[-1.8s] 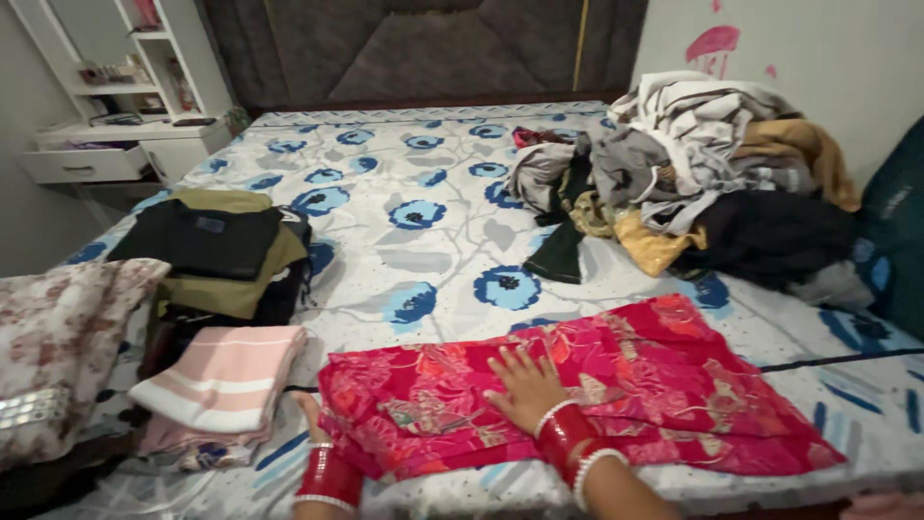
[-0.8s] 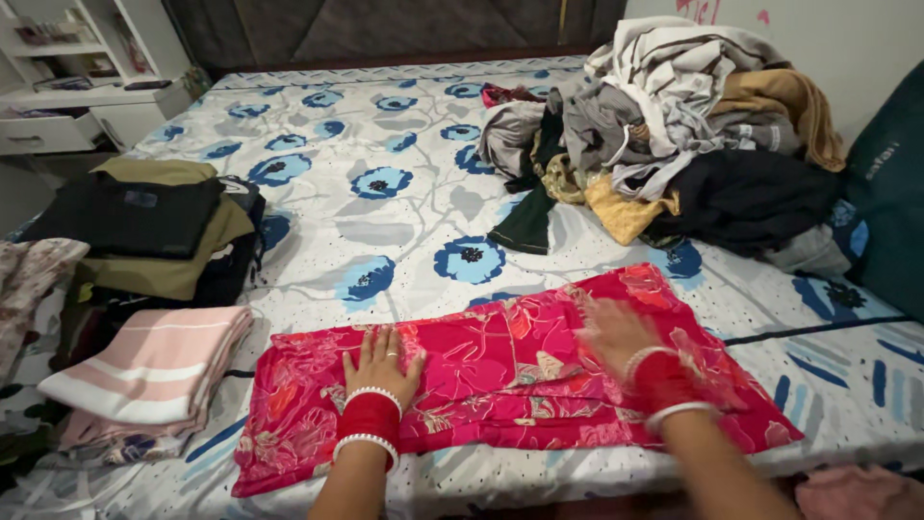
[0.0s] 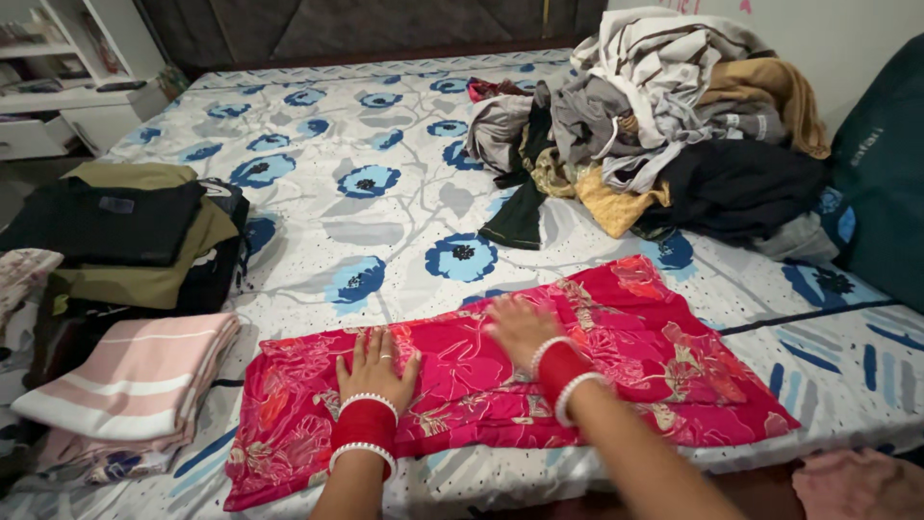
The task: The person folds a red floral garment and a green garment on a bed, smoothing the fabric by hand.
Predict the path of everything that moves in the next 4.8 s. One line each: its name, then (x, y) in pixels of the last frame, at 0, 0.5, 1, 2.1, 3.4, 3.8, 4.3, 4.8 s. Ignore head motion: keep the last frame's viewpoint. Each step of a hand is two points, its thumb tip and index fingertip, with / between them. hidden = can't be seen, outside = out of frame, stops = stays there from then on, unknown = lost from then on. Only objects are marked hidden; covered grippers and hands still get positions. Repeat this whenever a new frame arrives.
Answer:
red floral garment: (505, 378) (509, 373) (474, 366) (549, 353) (600, 356) (561, 361) (562, 361) (554, 362)
left hand: (417, 355)/(383, 329) (419, 354)/(384, 327) (366, 389)/(350, 353) (488, 294)/(490, 288) (500, 331)/(485, 307) (504, 335)/(472, 309) (499, 351)/(459, 323) (497, 356)/(452, 327)
right hand: (487, 335)/(490, 305) (634, 312)/(657, 289) (646, 340)/(676, 311) (442, 314)/(417, 311) (487, 314)/(491, 292) (581, 299)/(592, 274) (585, 325)/(611, 294) (577, 360)/(586, 324)

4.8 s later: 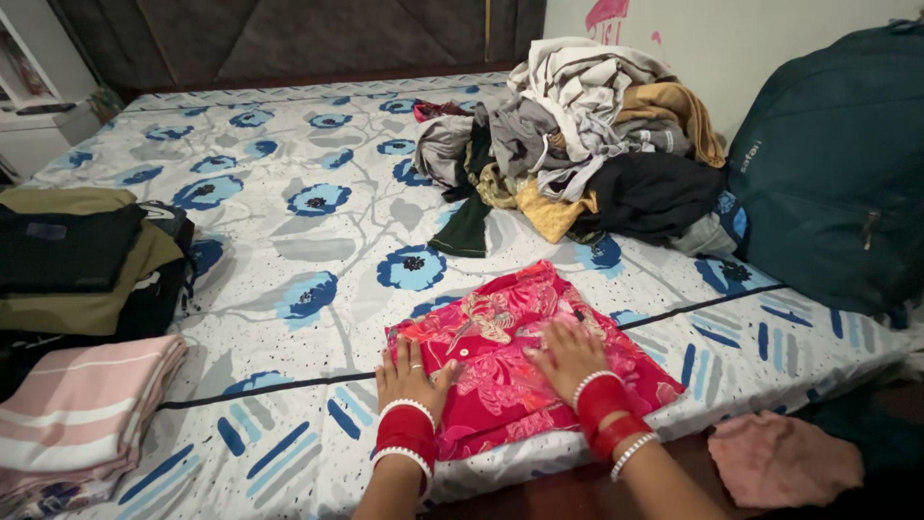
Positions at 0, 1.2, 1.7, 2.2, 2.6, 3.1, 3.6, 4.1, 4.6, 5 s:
red floral garment: (508, 364) (460, 381) (408, 408) (388, 417) (416, 437) (445, 361) (406, 401) (361, 409) (496, 277) (395, 379)
left hand: (453, 362)/(410, 338) (372, 348)/(380, 340) (290, 351)/(302, 348) (267, 376)/(306, 354) (301, 440)/(323, 419) (304, 342)/(316, 342) (292, 399)/(304, 401) (248, 282)/(256, 277) (416, 122)/(424, 128) (277, 345)/(285, 329)
right hand: (529, 360)/(536, 326) (516, 395)/(528, 374) (355, 438)/(343, 446) (431, 371)/(386, 377) (487, 374)/(437, 368) (561, 334)/(503, 324) (550, 346)/(502, 345) (548, 349)/(506, 342) (548, 348)/(504, 335) (562, 359)/(498, 340)

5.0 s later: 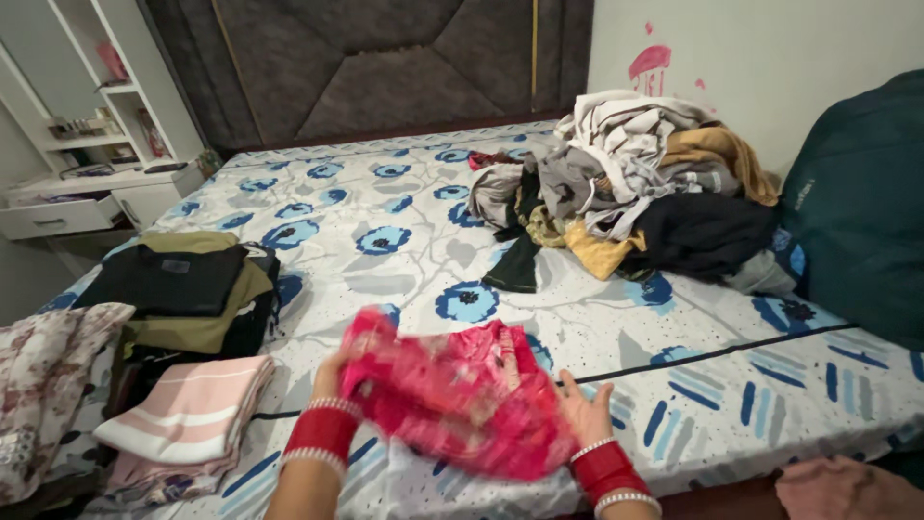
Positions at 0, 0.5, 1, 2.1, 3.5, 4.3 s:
red floral garment: (455, 393) (460, 410) (497, 410) (486, 417) (246, 383) (56, 363)
left hand: (356, 354)/(362, 341) (405, 351)/(393, 317) (495, 378)/(475, 353) (470, 416)/(409, 389) (253, 377)/(276, 369) (44, 322)/(74, 314)
right hand: (614, 381)/(552, 360) (620, 374)/(565, 362) (615, 373)/(562, 363) (476, 360)/(491, 333) (352, 404)/(353, 365) (336, 390)/(358, 354)

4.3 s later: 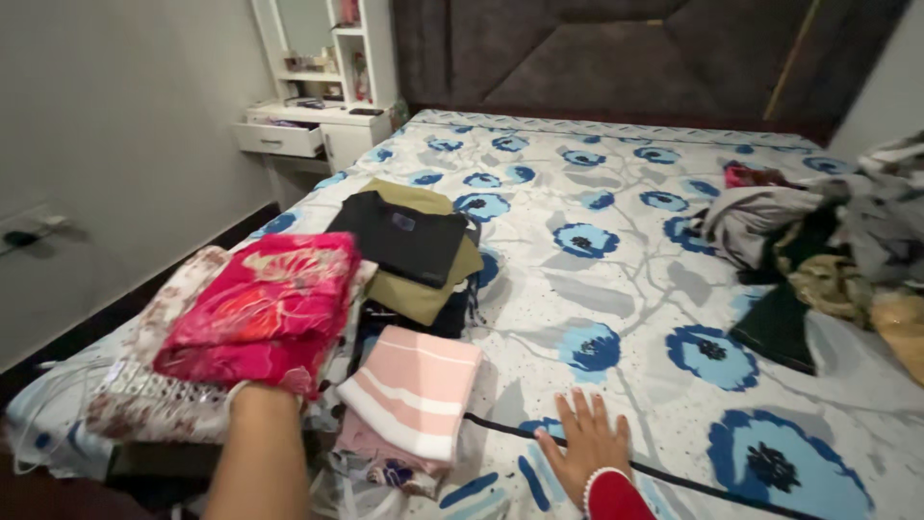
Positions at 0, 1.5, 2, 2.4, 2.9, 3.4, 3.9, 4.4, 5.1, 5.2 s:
red floral garment: (267, 311) (257, 273) stops
dark green garment: (777, 321) (777, 321) (777, 321) (777, 321) (783, 342) (890, 367) (915, 396) (883, 404) (846, 408) (859, 426)
left hand: (272, 272)/(293, 268) outside/(668, 467) outside/(684, 432) (668, 448)/(656, 410) (688, 447)/(673, 405) (737, 472)/(735, 449) outside outside/(730, 470) outside/(653, 502) outside/(638, 492)
right hand: (538, 434)/(561, 394) (741, 475)/(758, 438) (822, 450)/(811, 420) (753, 374)/(757, 361) (756, 408)/(756, 414) (765, 510)/(755, 509) (846, 504)/(811, 490) outside outside/(788, 501) outside/(774, 500)

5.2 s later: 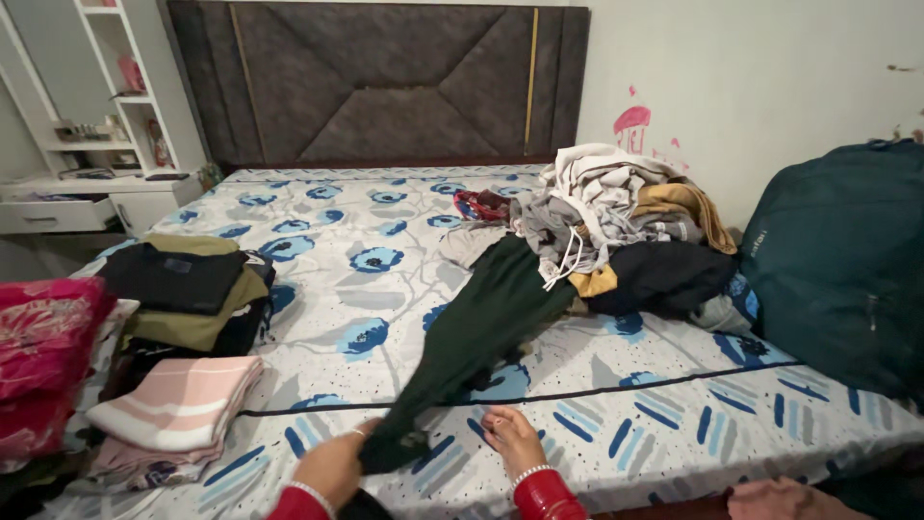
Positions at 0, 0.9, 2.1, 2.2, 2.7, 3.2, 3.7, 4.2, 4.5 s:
dark green garment: (476, 332) (468, 325) (424, 334) (431, 334) (434, 341) (446, 341) (455, 310) (480, 278) (491, 358)
left hand: (349, 459)/(378, 419) (303, 439)/(327, 391) (261, 289)/(281, 272) (241, 280)/(261, 263) (115, 252)/(110, 254) (138, 252)/(155, 252) (216, 219)/(231, 226) (274, 290)/(270, 277) (268, 420)/(275, 419)
right hand: (500, 417)/(493, 409) (426, 367)/(431, 339) (612, 242)/(599, 237) (637, 233)/(622, 226) (682, 163)/(674, 159) (704, 197)/(699, 174) (662, 186)/(656, 180) (734, 257)/(704, 250) (731, 396)/(709, 391)

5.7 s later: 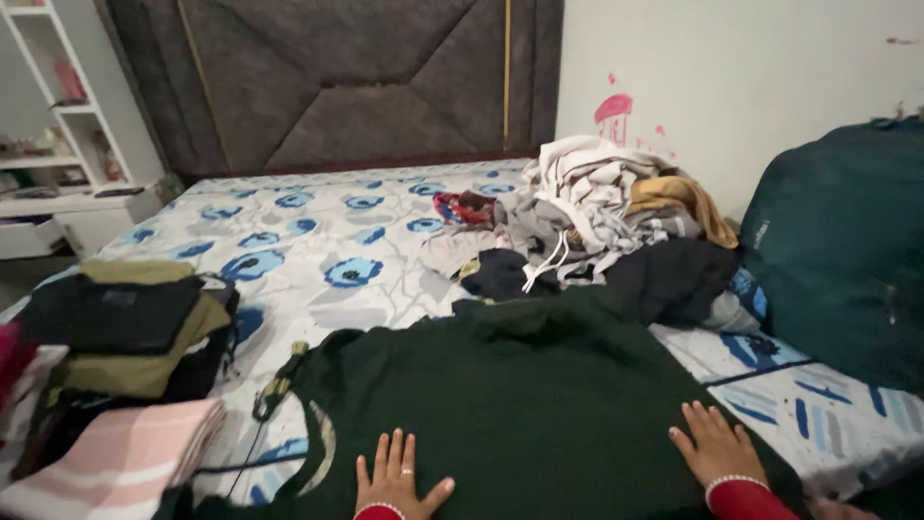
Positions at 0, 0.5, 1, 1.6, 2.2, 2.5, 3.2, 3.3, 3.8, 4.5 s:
dark green garment: (513, 412) (489, 373) (476, 388) (397, 380) (398, 387) (393, 380) (428, 376) (435, 373) (458, 391) (506, 386)
pile of unfolded clothes: (606, 238) (606, 238) (606, 238) (571, 227) (565, 228) (559, 226) (579, 234) (581, 229) (587, 224) (577, 214)
left hand: (451, 479)/(407, 432) (491, 435)/(435, 389) (495, 407)/(441, 367) (480, 395)/(435, 355) (469, 394)/(440, 356) (485, 399)/(438, 350) (479, 401)/(428, 353) (481, 398)/(431, 350) (479, 400)/(430, 350) (480, 395)/(431, 342)
right hand: (668, 428)/(684, 405) (544, 335)/(535, 277) (533, 367)/(531, 363) (506, 288)/(517, 265) (492, 315)/(505, 284) (474, 306)/(475, 288) (546, 333)/(548, 313) (568, 326)/(573, 306) (566, 316)/(579, 299) (617, 282)/(618, 271)

